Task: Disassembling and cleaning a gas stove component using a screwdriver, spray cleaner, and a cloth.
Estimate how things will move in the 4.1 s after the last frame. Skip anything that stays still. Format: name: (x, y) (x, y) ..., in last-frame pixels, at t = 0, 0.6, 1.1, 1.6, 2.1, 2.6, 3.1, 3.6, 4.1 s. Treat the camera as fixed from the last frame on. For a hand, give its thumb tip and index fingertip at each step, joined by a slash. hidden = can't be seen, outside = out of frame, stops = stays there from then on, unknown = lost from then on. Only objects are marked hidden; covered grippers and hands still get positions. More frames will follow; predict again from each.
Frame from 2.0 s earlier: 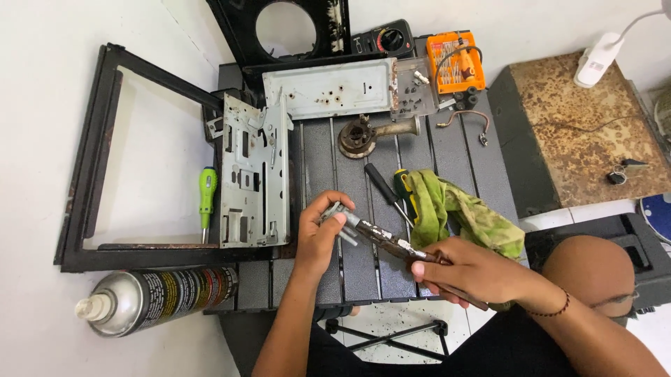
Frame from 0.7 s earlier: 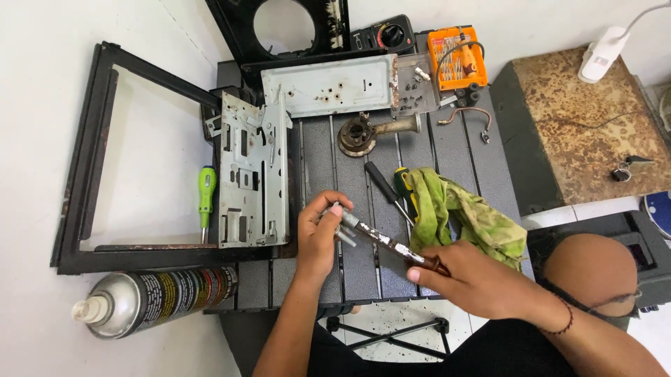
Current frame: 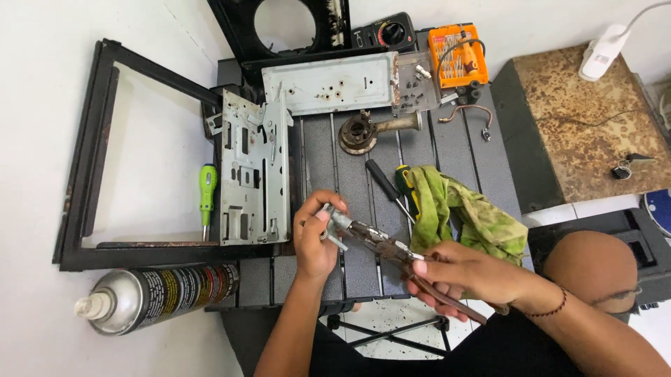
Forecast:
small gray metal gas valve: (334, 221) (347, 216) (333, 218) (322, 217) (324, 227) (322, 228) (327, 228) (346, 221) (340, 219)
brown-handled pliers: (407, 258) (412, 249) (408, 247) (400, 266) (398, 271) (395, 271) (400, 269) (410, 253) (408, 259)
left hand: (329, 216)/(341, 213) (339, 196)/(351, 207) (326, 207)/(338, 205) (314, 206)/(328, 205) (316, 221)/(330, 219) (313, 224)/(328, 217) (319, 221)/(334, 218) (339, 206)/(351, 210) (337, 212)/(345, 210)
right hand: (415, 265)/(419, 302) (410, 267)/(432, 269) (414, 263)/(401, 278) (436, 303)/(385, 287) (425, 303)/(391, 307) (415, 303)/(394, 311) (415, 297)/(412, 311) (416, 276)/(439, 287) (418, 284)/(403, 293)

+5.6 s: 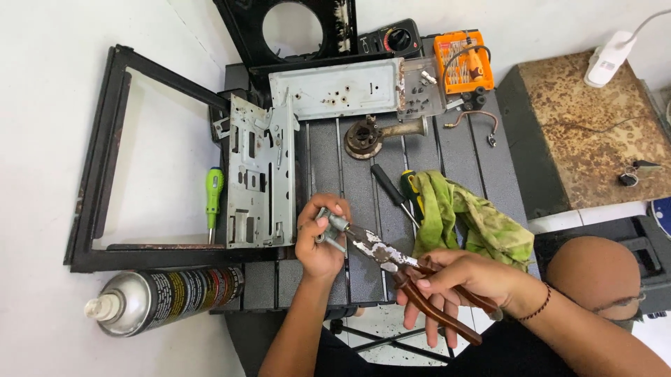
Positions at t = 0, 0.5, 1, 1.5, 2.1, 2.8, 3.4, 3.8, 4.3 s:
small gray metal gas valve: (332, 226) (328, 232) (329, 234) (340, 224) (331, 225) (363, 214) (336, 229) (331, 235) (353, 219)
brown-handled pliers: (405, 267) (403, 273) (404, 273) (411, 261) (406, 268) (433, 243) (417, 262) (415, 265) (431, 253)
left hand: (326, 221)/(338, 216) (322, 228)/(334, 222) (323, 232)/(334, 227) (338, 220)/(347, 215) (327, 223)/(338, 218) (362, 210)/(376, 204) (352, 242)/(353, 227) (345, 248)/(347, 235) (364, 221)/(366, 220)
right hand: (420, 290)/(403, 304) (421, 292)/(406, 310) (425, 293)/(413, 312) (414, 284)/(433, 296) (421, 291)/(406, 306) (443, 260)/(451, 258) (433, 281)/(414, 295) (422, 293)/(424, 301) (447, 272)/(454, 266)

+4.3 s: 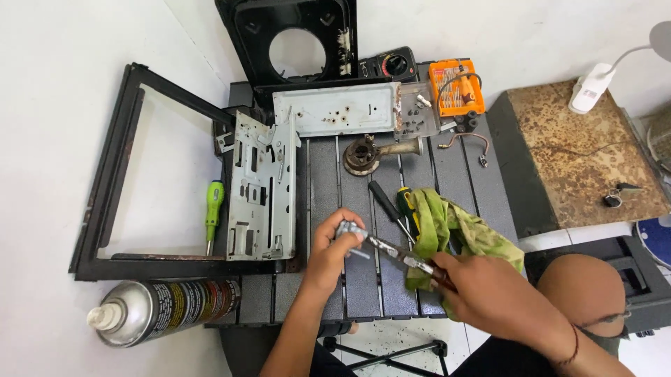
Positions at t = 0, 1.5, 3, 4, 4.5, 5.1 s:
brown-handled pliers: (425, 268) (570, 183) (559, 191) stops
black-handled screwdriver: (389, 208) (389, 208) (389, 208) (399, 199) (433, 240) (398, 276)
left hand: (361, 236)/(363, 234) (345, 219)/(363, 219) (364, 220)/(352, 206) (355, 225)/(354, 205) (365, 228)/(355, 212) (353, 236)/(350, 209)
right hand: (441, 286)/(447, 281) (557, 200)/(582, 201) (446, 181)/(445, 177) (401, 192)/(399, 185) (406, 242)/(425, 233) (383, 279)/(389, 269)

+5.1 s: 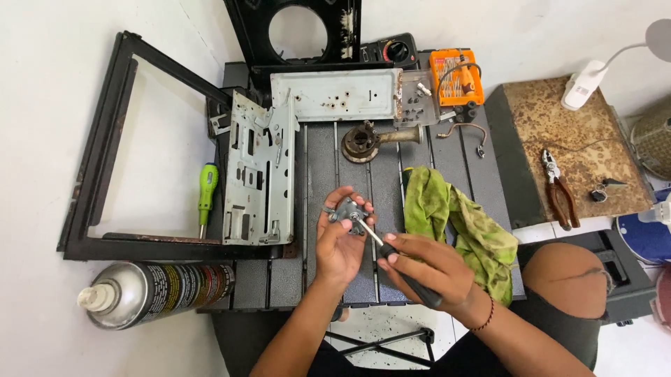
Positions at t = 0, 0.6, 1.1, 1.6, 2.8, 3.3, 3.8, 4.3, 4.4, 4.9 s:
black-handled screwdriver: (398, 263) (411, 261) (397, 268) (386, 269) (399, 233) (403, 237) (401, 240) (400, 243) (398, 243) (398, 251)
left hand: (352, 224)/(349, 196) (351, 228)/(351, 211) (350, 223)/(344, 207) (350, 223)/(341, 209) (340, 201)/(336, 183) (358, 205)/(349, 189) (353, 205)/(346, 191) (360, 213)/(344, 190) (360, 212)/(344, 189) (362, 218)/(345, 197)
right hand: (383, 266)/(390, 256) (389, 262)/(399, 256) (391, 276)/(388, 260) (381, 277)/(375, 264) (398, 238)/(390, 231) (395, 237)/(381, 218) (394, 246)/(379, 211) (390, 249)/(377, 214) (389, 249)/(376, 216) (389, 258)/(375, 220)

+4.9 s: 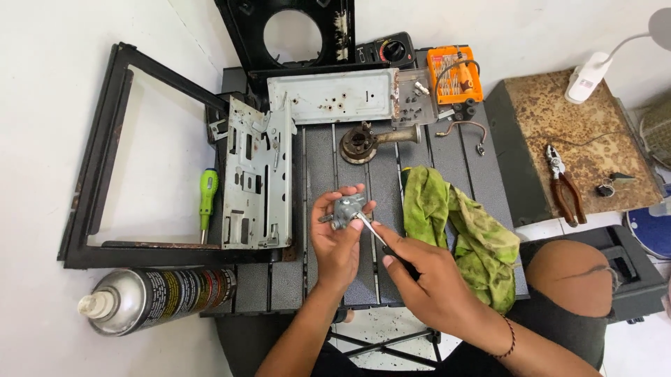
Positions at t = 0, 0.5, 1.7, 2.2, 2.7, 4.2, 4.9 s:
small gray metal gas valve: (346, 209) (344, 218) (341, 227) (336, 218) (331, 216) hidden (345, 216)
black-handled screwdriver: (395, 253) (395, 259) (400, 263) (392, 249) (380, 222) (387, 226) (387, 226)
left hand: (358, 221)/(341, 200) (360, 229)/(340, 207) (359, 232)/(339, 215) (351, 222)/(331, 205) (343, 209)/(323, 200) (349, 218)/(336, 206) (358, 213)/(339, 201)
right hand: (387, 260)/(373, 222) (386, 264)/(370, 228) (388, 268)/(371, 232) (382, 253)/(371, 223) (374, 228)/(386, 224) (203, 141)/(208, 152) (206, 131)/(209, 139)

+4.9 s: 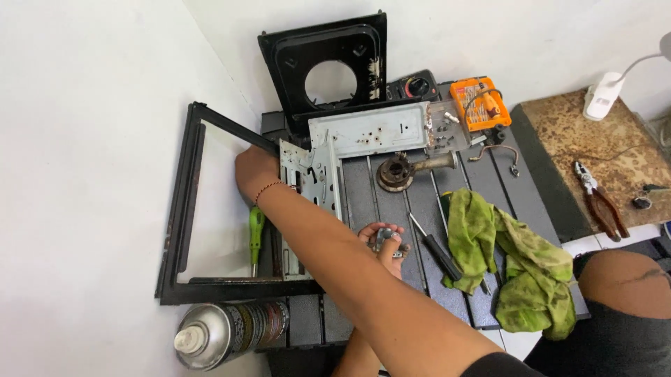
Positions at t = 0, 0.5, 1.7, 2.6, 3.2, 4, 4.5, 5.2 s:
thin clear-handled screwdriver: hidden hidden (470, 225) (437, 224) (445, 244) (443, 240) (451, 239) (453, 243)
left hand: (400, 237)/(379, 226) (399, 231)/(385, 221) (380, 231)/(380, 219) (391, 239)/(384, 218) (400, 245)/(386, 219) (410, 244)/(395, 220) (412, 246)/(396, 220) (412, 243)/(388, 222)
right hand: (249, 168)/(250, 176) (248, 168)/(250, 174) (495, 202)/(491, 202) (445, 229)/(446, 253) (442, 252)/(427, 235) (452, 248)/(439, 237) (460, 246)/(438, 237) (458, 249)/(439, 238)

